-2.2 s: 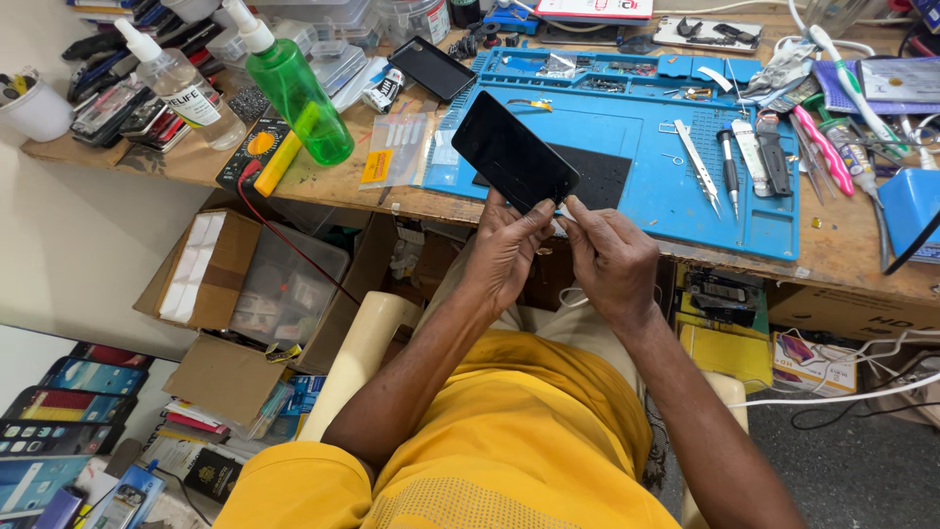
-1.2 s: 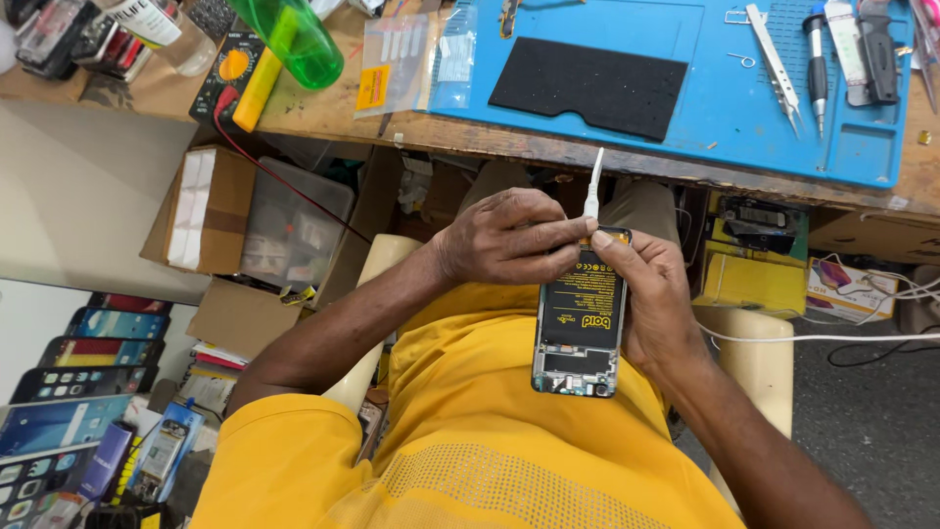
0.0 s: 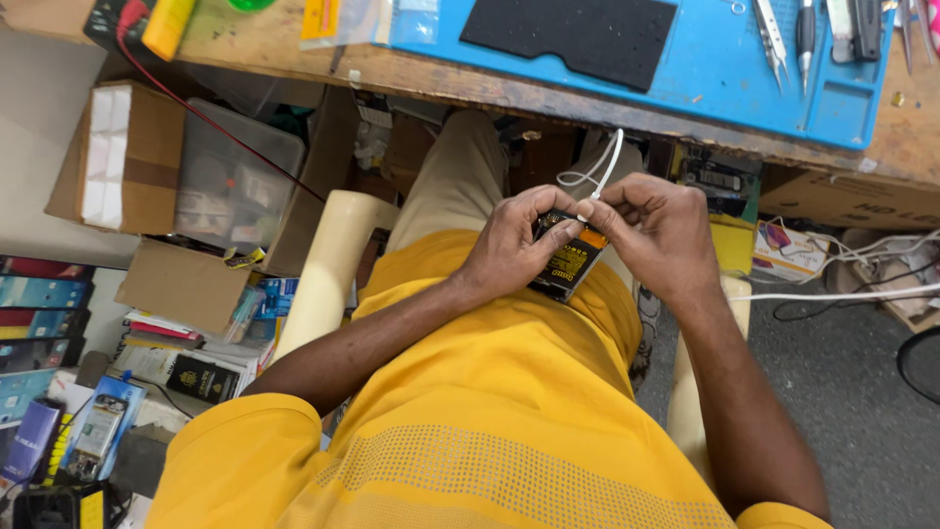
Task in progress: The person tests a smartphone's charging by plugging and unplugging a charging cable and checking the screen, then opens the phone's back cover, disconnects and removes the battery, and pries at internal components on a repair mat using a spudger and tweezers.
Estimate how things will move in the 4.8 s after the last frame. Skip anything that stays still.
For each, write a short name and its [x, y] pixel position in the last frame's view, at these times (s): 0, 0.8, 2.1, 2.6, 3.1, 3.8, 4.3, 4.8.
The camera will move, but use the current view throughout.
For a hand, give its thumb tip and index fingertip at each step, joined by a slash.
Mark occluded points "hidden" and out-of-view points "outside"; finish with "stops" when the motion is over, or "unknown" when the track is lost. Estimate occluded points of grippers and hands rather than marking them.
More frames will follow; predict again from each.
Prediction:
opened black smartphone: [564, 259] [572, 266] [577, 257] [579, 264] [575, 39] outside outside outside
white charging cable: [601, 179] [627, 200] [634, 241] [659, 238] [679, 230] [658, 270] [654, 243] [654, 243]
black battery with yellow print: [566, 263] [573, 276] [574, 262] [576, 272] [584, 45] outside outside outside
orange charging-port flex cable: [590, 237] [600, 257] [607, 236] [604, 250] [651, 5] outside outside outside
left hand: [580, 226]/[576, 216] [593, 246]/[587, 234] [595, 227]/[594, 220] [587, 243]/[588, 233] outside outside outside outside
right hand: [583, 206]/[593, 207] [603, 223]/[612, 230] [633, 290]/[635, 259] [654, 279]/[662, 252] [669, 273]/[683, 256] [637, 308]/[650, 296] [676, 18]/outside outside

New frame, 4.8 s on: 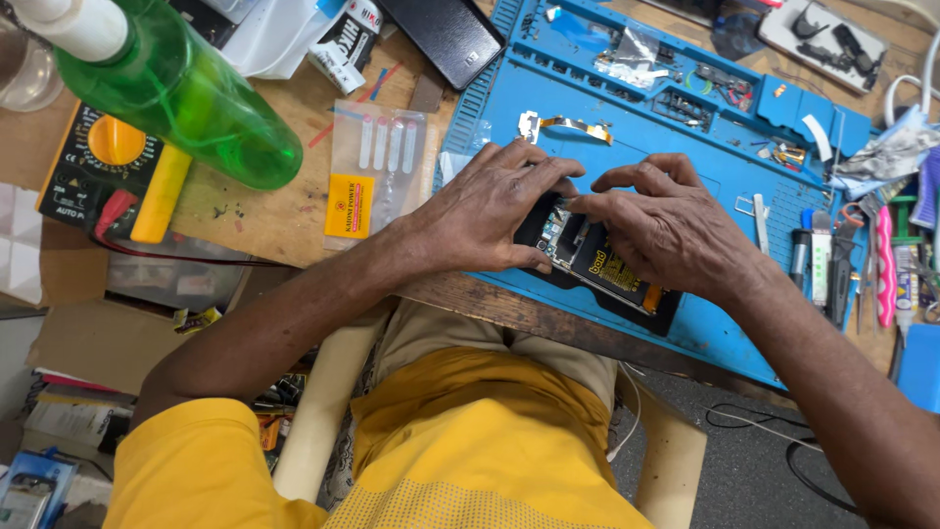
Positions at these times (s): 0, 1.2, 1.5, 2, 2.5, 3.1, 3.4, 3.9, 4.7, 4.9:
opened black smartphone: [599, 257] [604, 256] [601, 256] [610, 261] [618, 260] [625, 266] [635, 270] [630, 272] [641, 276] [639, 285]
black battery with yellow print: [609, 266] [618, 263] [615, 262] [751, 194] [700, 199] stops
silver tweezers: [761, 225] [761, 225] [761, 225] [761, 225] [761, 225] [761, 225] [761, 225] [761, 225] [793, 321] [776, 341]
orange charging-port flex cable: [652, 295] [663, 284] [656, 296] [665, 287] [671, 286] [670, 287] [673, 285] [668, 289] [680, 296] [672, 297]
left hand: [544, 274]/[578, 167] [548, 286]/[580, 190] [560, 292]/[583, 202] [562, 291]/[594, 211] [578, 302]/[618, 246] [596, 316]/[643, 262] [612, 315]/[662, 261] [617, 319]/[657, 280] [625, 317]/[675, 252] [623, 337]/[686, 257]
right hand: [615, 234]/[575, 207] [681, 257]/[685, 231] [642, 239]/[651, 230] [804, 187]/[796, 206] [714, 254]/[715, 243] [705, 272]/[703, 258] [694, 302]/[695, 285] [693, 311]/[695, 292] [813, 344]/[857, 300] [753, 330]/[788, 314]

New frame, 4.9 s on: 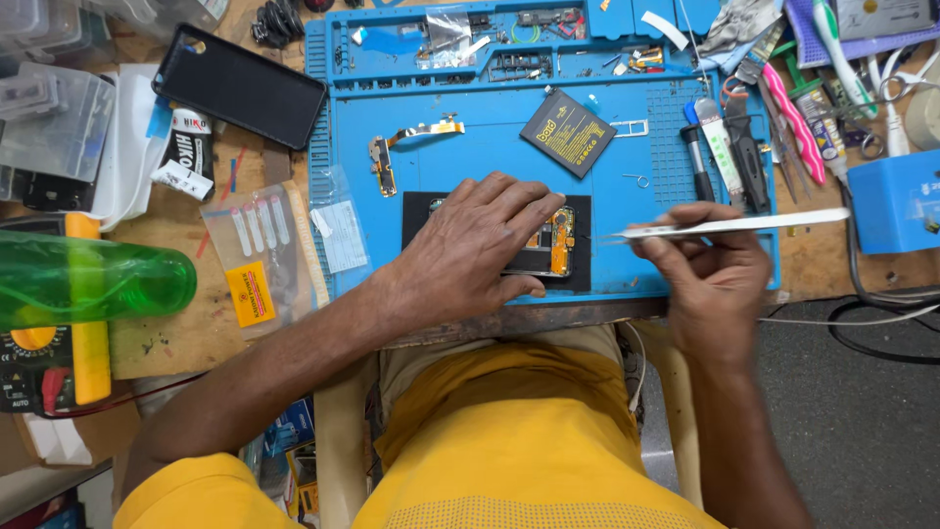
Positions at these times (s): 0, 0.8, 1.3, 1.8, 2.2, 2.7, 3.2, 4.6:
opened black smartphone: [526, 242] [520, 241] [522, 241] [505, 234] stops
silver tweezers: [734, 225] [674, 278] [676, 272] [686, 302] [689, 309] [670, 308] [678, 314] [734, 290]
left hand: [535, 296]/[554, 198] [538, 288]/[552, 203] [551, 291]/[554, 209] [566, 291]/[558, 230] [563, 291]/[557, 222] [563, 279]/[552, 241] [553, 271]/[548, 258] [565, 293]/[564, 242]
right hand: [655, 238]/[681, 209] [621, 277]/[648, 266] [623, 270]/[646, 261] [619, 278]/[642, 276] [625, 287]/[646, 281] [607, 285]/[625, 281] [607, 288]/[625, 284] [644, 269]/[643, 259]

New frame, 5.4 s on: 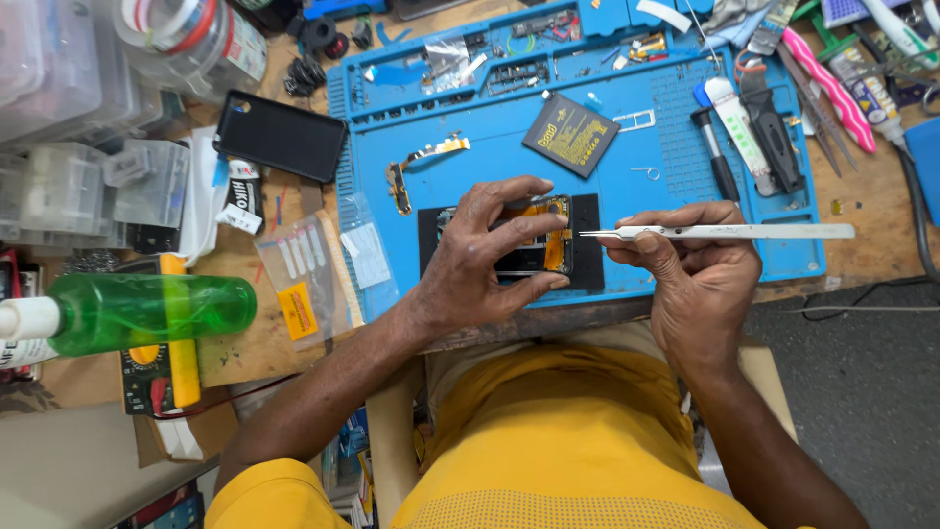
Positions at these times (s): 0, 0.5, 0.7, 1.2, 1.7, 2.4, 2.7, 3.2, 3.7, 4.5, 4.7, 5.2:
opened black smartphone: [511, 238] [506, 244] [508, 245] [506, 246] [500, 249] [498, 257] [495, 250] [476, 243] [471, 284] stops
silver tweezers: [720, 232] [713, 243] [711, 244] [702, 274] [685, 260] [681, 272] [704, 231] [640, 216] stops
orange charging-port flex cable: [557, 238] [552, 242] [552, 243] [553, 242] [557, 244] [563, 248] [566, 248] [555, 239] [514, 223] [501, 228] stops
red adhesive backing film: hidden hidden hidden hidden hidden hidden hidden hidden [515, 222] [518, 207] stops
left hand: [563, 286]/[563, 222] [561, 291]/[558, 232] [560, 293]/[559, 233] [563, 290]/[558, 230] [567, 290]/[558, 224] [557, 277]/[547, 265] [557, 277]/[554, 271] [546, 261]/[537, 259] [492, 238]/[485, 237] [488, 226]/[495, 234] stops
right hand: [638, 232]/[664, 219] [630, 239]/[651, 222] [629, 241]/[648, 224] [619, 249]/[640, 237] [627, 240]/[646, 232] [624, 252]/[641, 241] [680, 233]/[712, 180] [652, 224]/[657, 195] [537, 198]/[533, 184] [510, 250]/[504, 236] [507, 246]/[501, 234] [509, 241]/[502, 230]

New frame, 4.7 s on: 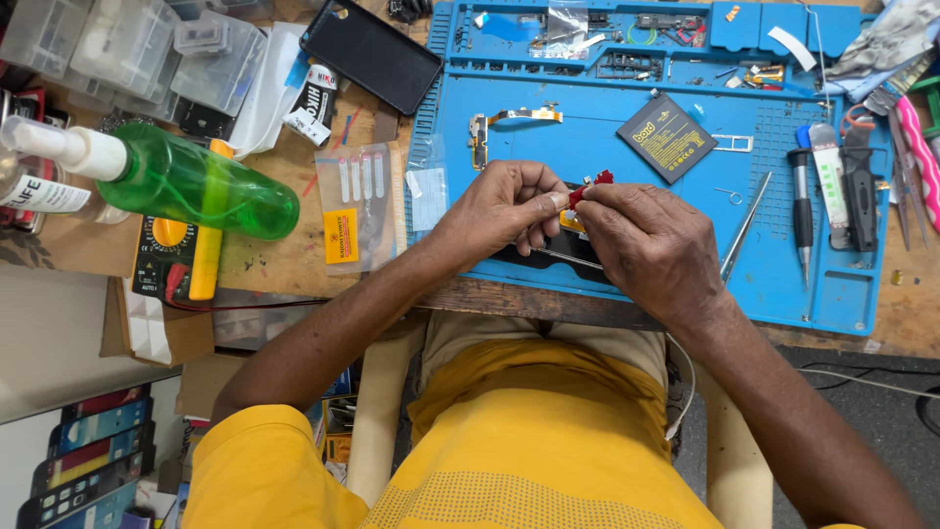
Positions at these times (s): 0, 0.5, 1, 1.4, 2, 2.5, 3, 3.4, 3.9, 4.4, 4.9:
orange charging-port flex cable: [574, 200] [573, 199] [572, 198] [571, 214] [581, 205] [588, 202] [604, 213] [632, 234] [628, 242] stops
red adhesive backing film: [590, 185] [590, 183] [588, 183] [582, 194] [607, 188] [647, 172] [763, 165] [744, 172] stops
left hand: [564, 197]/[565, 208] [565, 194]/[567, 209] [565, 195]/[567, 208] [568, 213]/[567, 212] [563, 216]/[560, 219] [561, 216]/[555, 223] [573, 233]/[569, 232] [607, 265]/[602, 258] [592, 230]/[621, 197] [622, 208]/[619, 205] [628, 200]/[632, 208]
right hand: [580, 220]/[580, 206] [581, 217]/[581, 202] [580, 215]/[583, 203] [584, 214]/[589, 206] [621, 191]/[621, 190] [682, 171]/[680, 173] [723, 197]/[725, 179] [646, 222]/[656, 195] [638, 225]/[652, 192] [639, 229]/[651, 198] [640, 238]/[638, 209]

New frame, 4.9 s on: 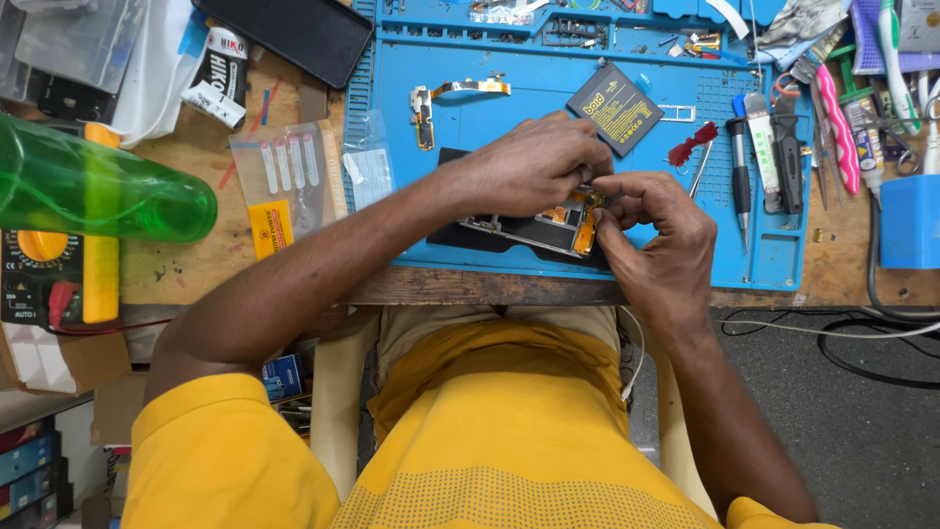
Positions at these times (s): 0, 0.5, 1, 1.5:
left hand: [586, 175]/[589, 183] [588, 192]/[577, 187] [534, 214]/[533, 213] [523, 229]/[527, 227]

